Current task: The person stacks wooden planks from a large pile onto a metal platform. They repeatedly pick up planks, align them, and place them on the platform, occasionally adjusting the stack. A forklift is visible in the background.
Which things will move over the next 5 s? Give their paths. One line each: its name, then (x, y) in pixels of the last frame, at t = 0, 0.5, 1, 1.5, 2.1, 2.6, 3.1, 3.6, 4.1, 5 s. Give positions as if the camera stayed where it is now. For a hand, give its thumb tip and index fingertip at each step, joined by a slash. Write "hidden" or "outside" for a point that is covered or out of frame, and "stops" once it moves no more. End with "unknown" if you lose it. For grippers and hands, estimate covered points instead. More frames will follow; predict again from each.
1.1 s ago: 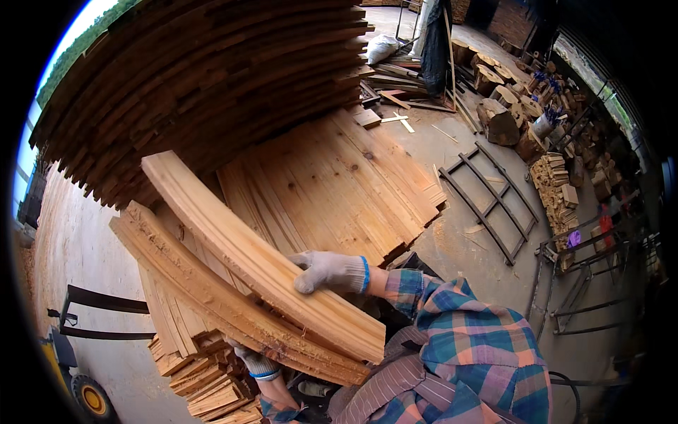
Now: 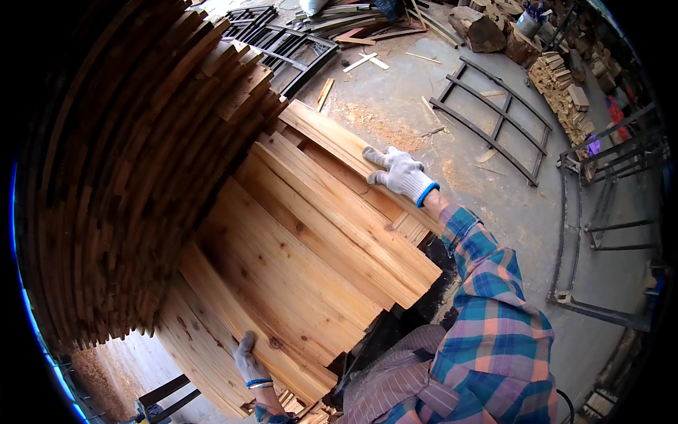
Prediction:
bundle of wooden planks: (366, 161) (350, 172) (335, 192) (347, 187) (381, 302) (388, 298) (434, 169) (381, 172) (185, 377) (195, 391)
bundle of wooden planks: (249, 329) (252, 333) (240, 341) (234, 337) (226, 370) (238, 385) (238, 386) (233, 386) outside outside
left hand: (246, 337)/(242, 331) (249, 334)/(244, 327) (244, 347)/(220, 336) (245, 345)/(212, 336) (223, 376)/(222, 365) (227, 382)/(232, 376) (227, 386)/(233, 383) (227, 389)/(223, 383) outside outside
right hand: (369, 182)/(367, 153) (351, 174)/(349, 154) (334, 225)/(333, 172) (351, 219)/(353, 159) (388, 294)/(394, 286) (383, 299)/(393, 284) (420, 177)/(418, 158) (389, 197)/(374, 151) (199, 383)/(171, 368) (208, 399)/(198, 391)

